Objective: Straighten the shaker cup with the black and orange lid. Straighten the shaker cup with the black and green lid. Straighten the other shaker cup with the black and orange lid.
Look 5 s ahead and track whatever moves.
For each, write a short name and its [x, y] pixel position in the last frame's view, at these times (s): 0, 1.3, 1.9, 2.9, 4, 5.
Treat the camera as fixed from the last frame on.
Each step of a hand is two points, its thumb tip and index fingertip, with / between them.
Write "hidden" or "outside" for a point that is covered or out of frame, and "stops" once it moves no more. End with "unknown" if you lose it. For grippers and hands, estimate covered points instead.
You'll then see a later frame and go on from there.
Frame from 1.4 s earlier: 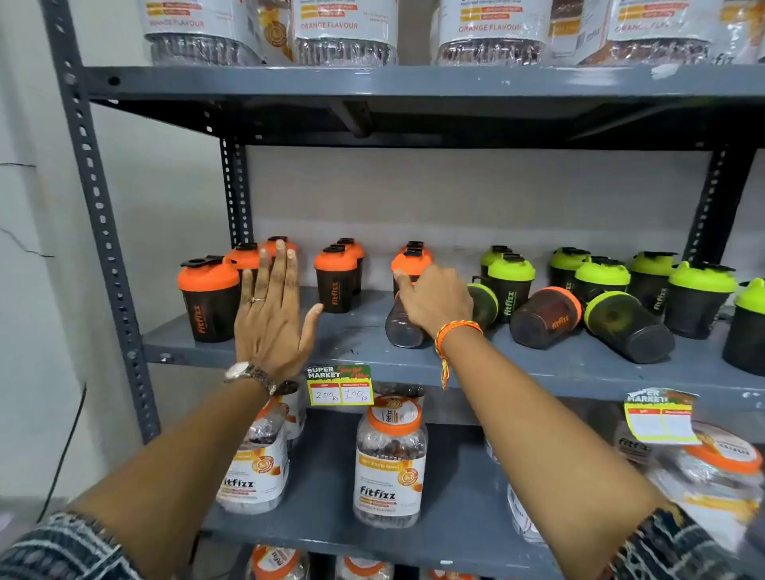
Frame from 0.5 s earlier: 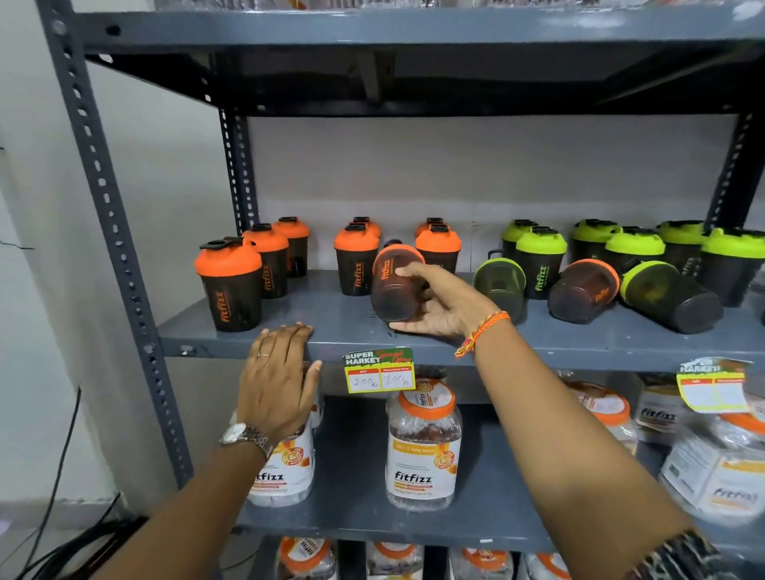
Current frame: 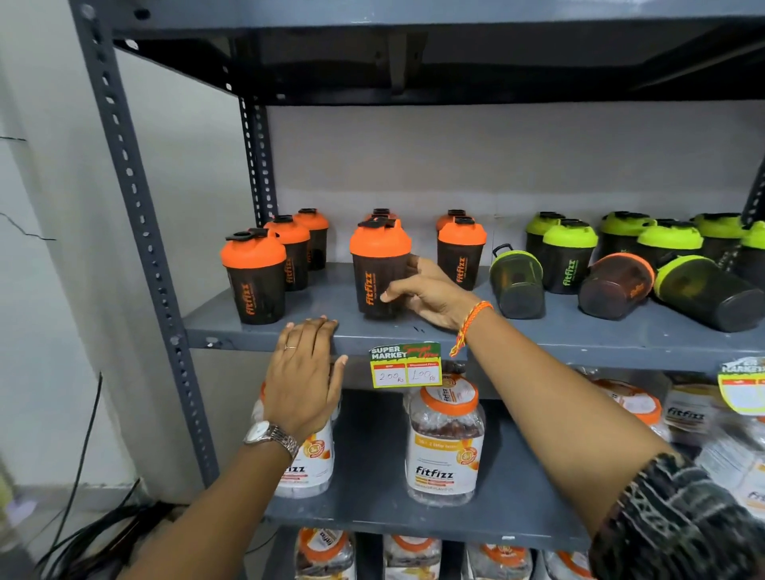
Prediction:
black shaker cup with green lid: [516, 283] [516, 283] [520, 286] [546, 275] [581, 279] [581, 279]
black shaker cup with orange lid: [616, 286] [616, 286] [616, 286] [616, 286] [616, 286] [633, 284]
left hand: [339, 356]/[330, 325] [487, 353]/[475, 318] [506, 371]/[497, 333] stops
right hand: [384, 304]/[377, 270] [493, 276]/[552, 260] [537, 275]/[553, 263] [566, 289]/[569, 274] [612, 297]/[621, 271] [633, 275]/[688, 273]

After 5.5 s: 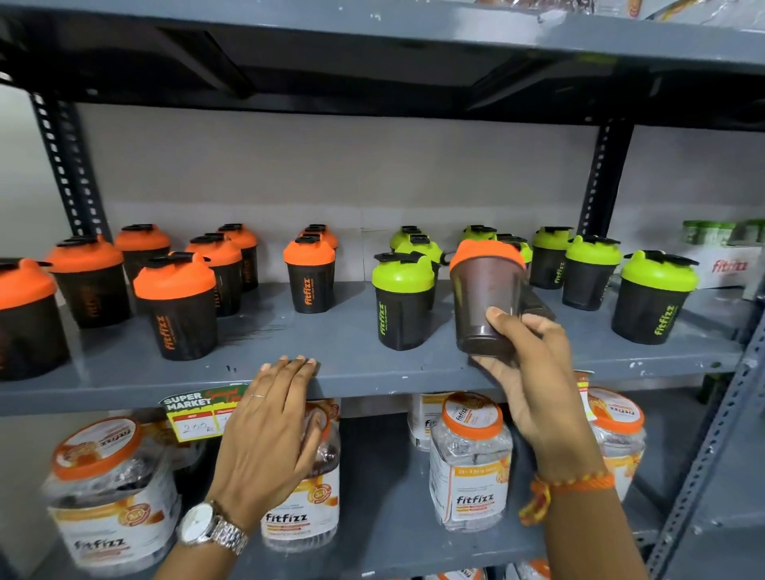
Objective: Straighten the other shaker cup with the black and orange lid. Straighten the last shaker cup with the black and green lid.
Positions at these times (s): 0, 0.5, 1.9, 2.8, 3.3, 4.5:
black shaker cup with orange lid: [486, 297] [325, 294] [309, 301] stops
black shaker cup with green lid: [534, 307] [534, 307] [524, 323] [570, 310] [578, 287] [571, 301]
left hand: [314, 417]/[309, 368] [293, 437]/[292, 375] [400, 412]/[387, 368] [400, 403]/[389, 366] [398, 406]/[389, 366] [406, 346]/[368, 300]
right hand: [489, 314]/[505, 315] [291, 341]/[339, 296] [484, 287]/[502, 291] [523, 300]/[528, 306] [568, 266]/[542, 277] [547, 347]/[554, 301]

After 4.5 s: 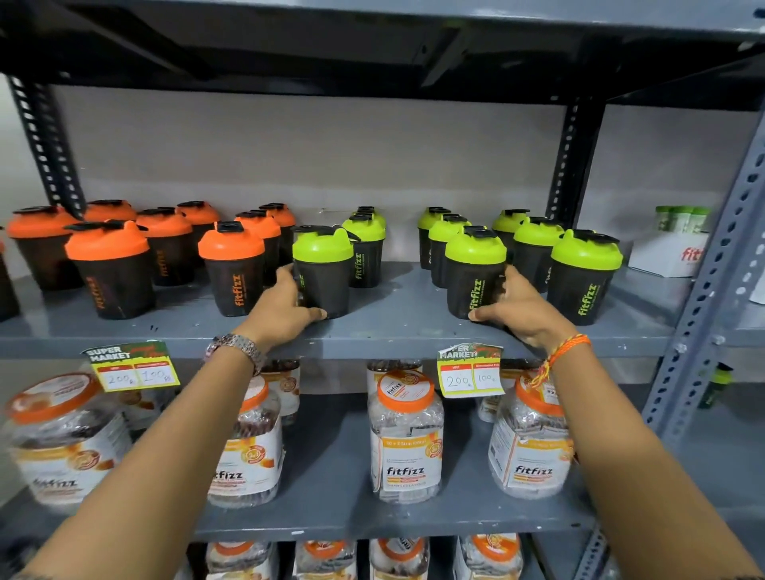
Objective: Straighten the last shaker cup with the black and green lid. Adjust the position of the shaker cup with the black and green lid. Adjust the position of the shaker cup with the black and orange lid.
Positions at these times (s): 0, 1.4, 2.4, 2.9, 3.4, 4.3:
black shaker cup with green lid: [323, 273] [360, 275] stops
left hand: [324, 316]/[295, 271] [350, 316]/[351, 280] [350, 317]/[349, 281] [332, 329]/[320, 280] [97, 295]/[81, 291] [103, 308]/[107, 269]
right hand: [464, 322]/[481, 278] [481, 301]/[474, 278] [480, 301]/[475, 278] [482, 302]/[511, 265] [253, 301]/[271, 271] [236, 299]/[244, 276]

